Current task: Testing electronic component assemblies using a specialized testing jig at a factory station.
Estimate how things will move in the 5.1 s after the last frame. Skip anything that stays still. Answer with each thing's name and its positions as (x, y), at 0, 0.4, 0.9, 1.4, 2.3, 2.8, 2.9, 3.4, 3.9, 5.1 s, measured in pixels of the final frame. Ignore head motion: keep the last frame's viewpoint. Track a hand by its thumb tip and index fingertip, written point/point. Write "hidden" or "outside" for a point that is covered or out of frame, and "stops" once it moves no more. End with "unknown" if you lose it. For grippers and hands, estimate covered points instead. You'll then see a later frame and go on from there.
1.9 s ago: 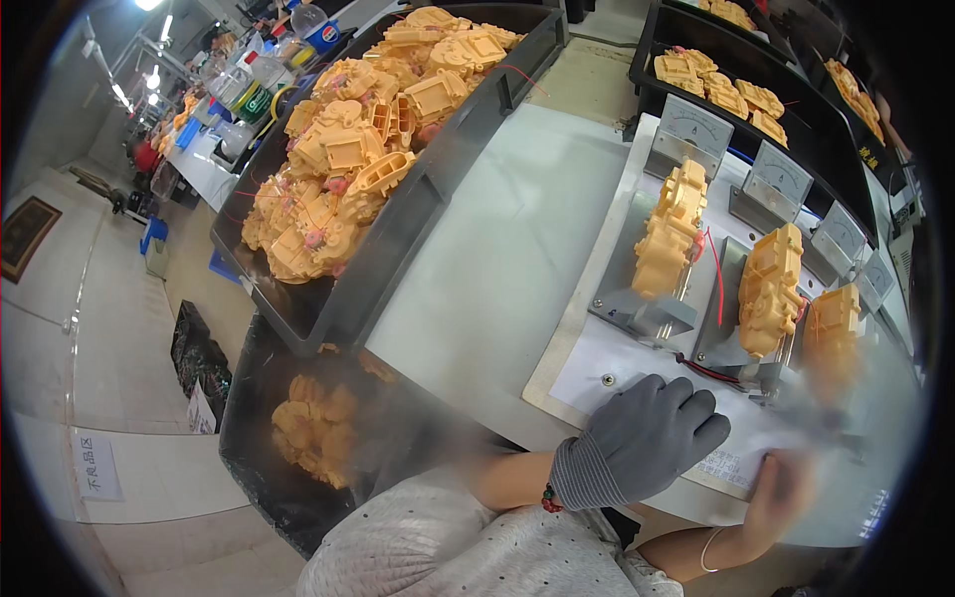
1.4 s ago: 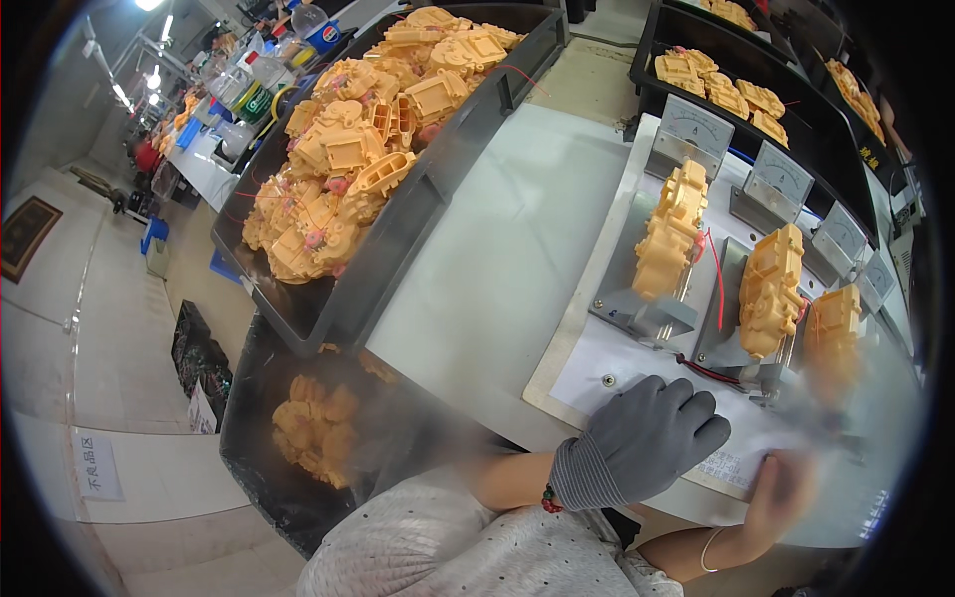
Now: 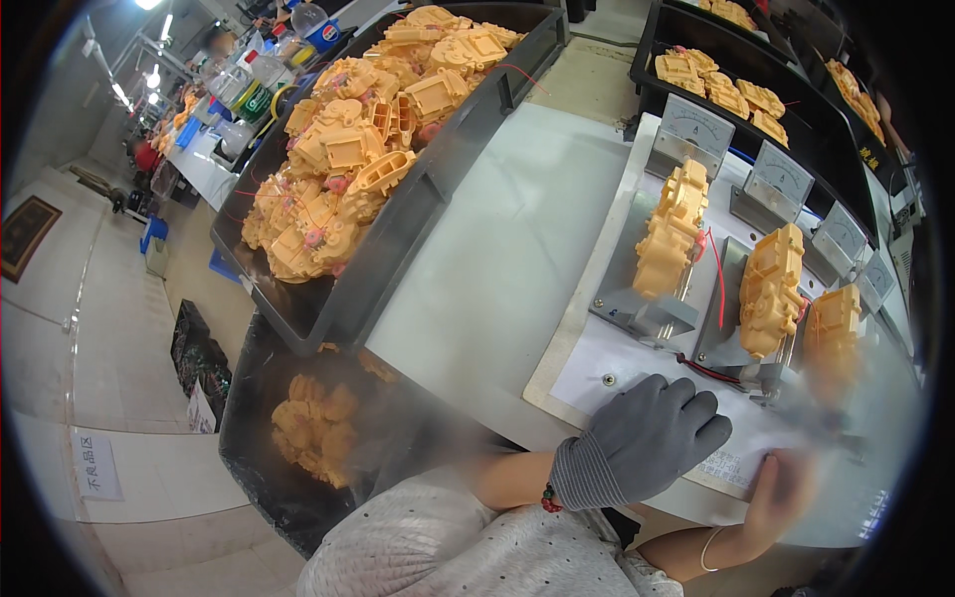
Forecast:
left hand: (688, 449)/(700, 428) (691, 440)/(700, 419) (691, 439)/(702, 415) (690, 439)/(699, 416) (688, 448)/(698, 425) (605, 375)/(599, 376) (604, 374)/(599, 377) (575, 373)/(578, 372) (566, 363)/(560, 359) (557, 348)/(551, 352)
right hand: (774, 462)/(781, 453) (776, 463)/(790, 450) (774, 462)/(781, 453) (775, 462)/(779, 453) (771, 459)/(775, 455) (765, 458)/(767, 463) (767, 460)/(770, 465) (754, 460)/(762, 460) stops

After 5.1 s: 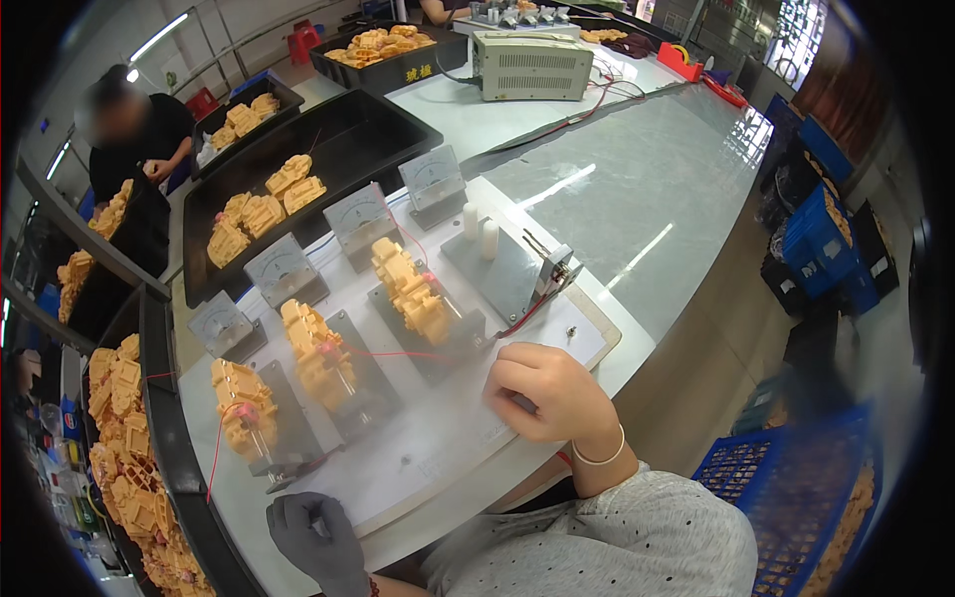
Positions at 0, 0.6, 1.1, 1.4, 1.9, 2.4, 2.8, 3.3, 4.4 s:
orange plastic gearbox assembly: (245, 407) (245, 407) (237, 400) (243, 400) (235, 221) (235, 221) hidden hidden hidden
orange plastic gearbox assembly: (318, 355) (318, 355) (318, 355) (318, 355) (318, 355) (287, 310) (287, 174) hidden hidden
left hand: (320, 505)/(318, 512) (309, 497)/(300, 498) (257, 400)/(253, 388) (254, 403)/(251, 395) (203, 234)/(190, 223) (331, 323)/(301, 309) (307, 190)/(286, 173) (441, 276)/(412, 262) outside
right hand: (501, 395)/(504, 394) (498, 400)/(498, 389) (314, 500)/(278, 433) (336, 535)/(280, 460) (368, 483)/(344, 406) (402, 470)/(372, 424) (455, 404)/(473, 333) (486, 392)/(485, 358) (362, 519)/(317, 450)

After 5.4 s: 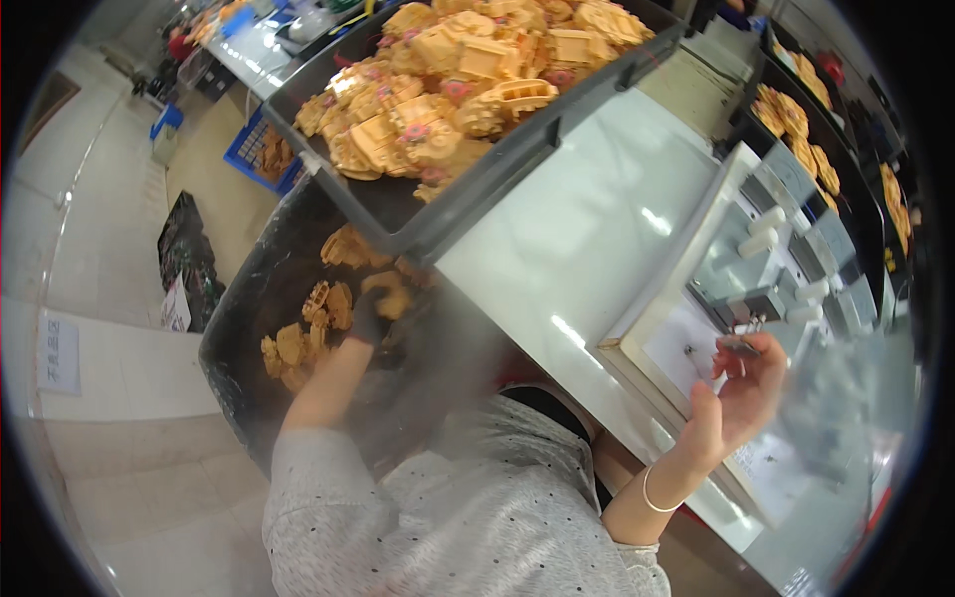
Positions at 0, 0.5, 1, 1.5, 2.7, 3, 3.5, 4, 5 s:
orange plastic gearbox assembly: (388, 293) (457, 354) (622, 293) (682, 255) (771, 242) stops
orange plastic gearbox assembly: hidden hidden hidden hidden hidden (372, 322) (369, 340) (585, 342) (821, 314)
metal spring clamp plunger: (740, 343) (737, 331) (736, 335) (736, 333) (754, 323) stops
left hand: (384, 289)/(388, 279) (408, 322)/(490, 298) (584, 288)/(610, 274) (641, 219)/(657, 209) (402, 445)/(446, 446) (371, 299)/(372, 296) (376, 346)/(375, 318) (534, 269)/(578, 277) (816, 327)/(842, 294)
right hand: (703, 385)/(747, 336) (693, 378)/(730, 323) (684, 378)/(722, 323) (679, 380)/(716, 319) (758, 426)/(812, 406) (758, 403)/(812, 385) (759, 425)/(797, 397) (750, 430)/(790, 391) (753, 427)/(815, 397)

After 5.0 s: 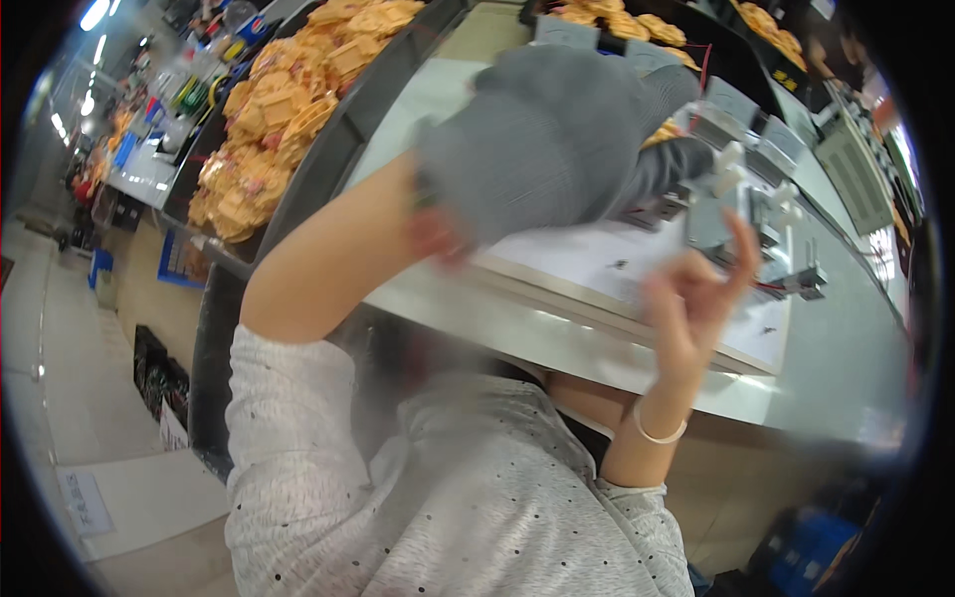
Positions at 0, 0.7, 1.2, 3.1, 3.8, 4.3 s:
orange plastic gearbox assembly: hidden hidden (318, 393) (739, 176) stops
orange plastic gearbox assembly: hidden hidden hidden (279, 318) (321, 382) (735, 323)
metal spring clamp plunger: hidden (766, 274) (762, 269) (758, 256) stops
left hand: (648, 142)/(666, 95) (342, 291)/(350, 293) (302, 364)/(314, 350) (296, 319)/(300, 310) (298, 357)/(329, 340) (686, 283)/(704, 249)
right hand: (652, 281)/(714, 215) (755, 320)/(794, 283) (742, 314)/(773, 261) (819, 323)/(831, 308) (812, 324)/(825, 309) (775, 301)/(801, 294)

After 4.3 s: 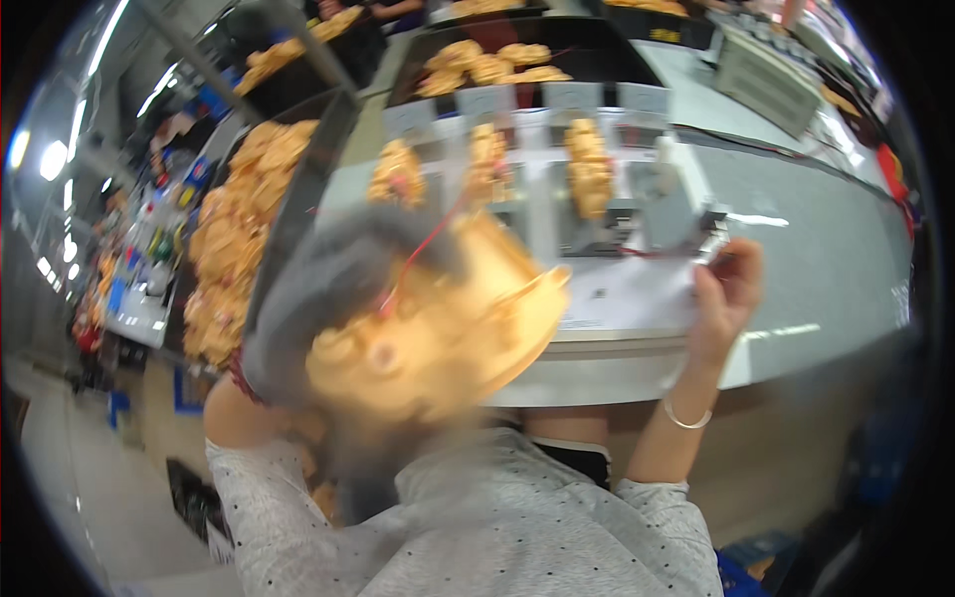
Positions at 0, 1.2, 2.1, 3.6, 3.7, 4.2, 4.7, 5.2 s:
orange plastic gearbox assembly: (445, 328) (683, 179) stops
left hand: (393, 314)/(448, 277) (554, 376)/(560, 353) (457, 299)/(446, 297) (380, 317)/(376, 305) (316, 285)/(323, 271) (374, 239)/(373, 208) (403, 300)/(393, 292) (410, 317)/(406, 306)
right hand: (694, 269)/(720, 248) (683, 297)/(693, 310) (601, 303)/(614, 308) (603, 303)/(618, 302) (600, 301)/(616, 302) (600, 299)/(618, 299) (606, 302)/(620, 300) (615, 307)/(623, 301)

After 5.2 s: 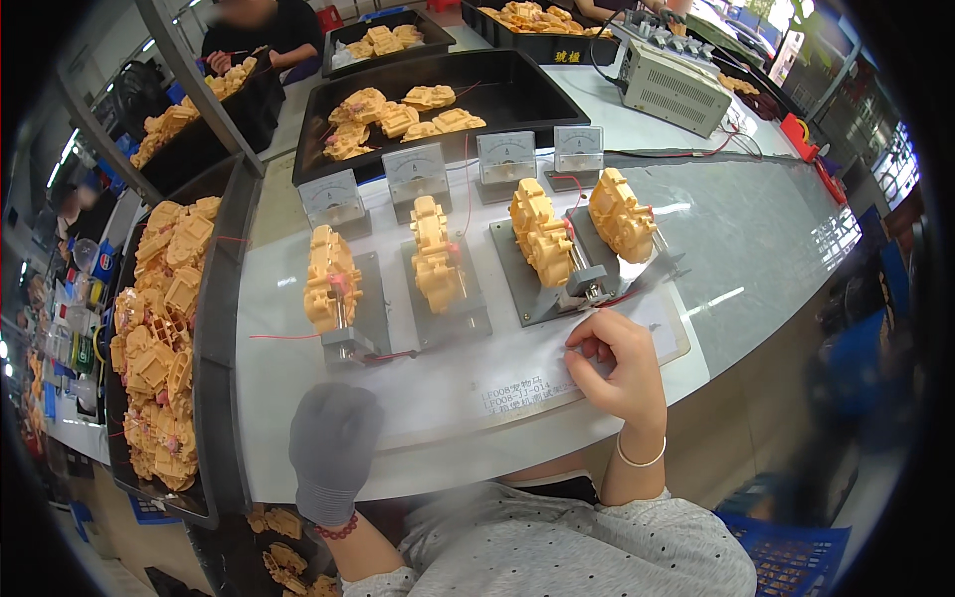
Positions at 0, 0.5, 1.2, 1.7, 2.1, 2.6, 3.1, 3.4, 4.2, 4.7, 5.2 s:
left hand: (369, 413)/(362, 403) (370, 413)/(363, 403) (368, 413)/(363, 404) (366, 413)/(361, 404) (370, 403)/(361, 403) (474, 388)/(466, 380) (473, 391)/(464, 383) (472, 390)/(464, 385) (465, 381)/(455, 373) stops
right hand: (577, 356)/(584, 348) (580, 358)/(583, 349) (581, 359)/(585, 351) (579, 359)/(584, 350) (579, 358)/(585, 352) (578, 358)/(582, 351) (582, 359)/(584, 353) (579, 358)/(584, 353) (578, 349)/(587, 336) (656, 328)/(660, 320) (660, 319)/(661, 316)

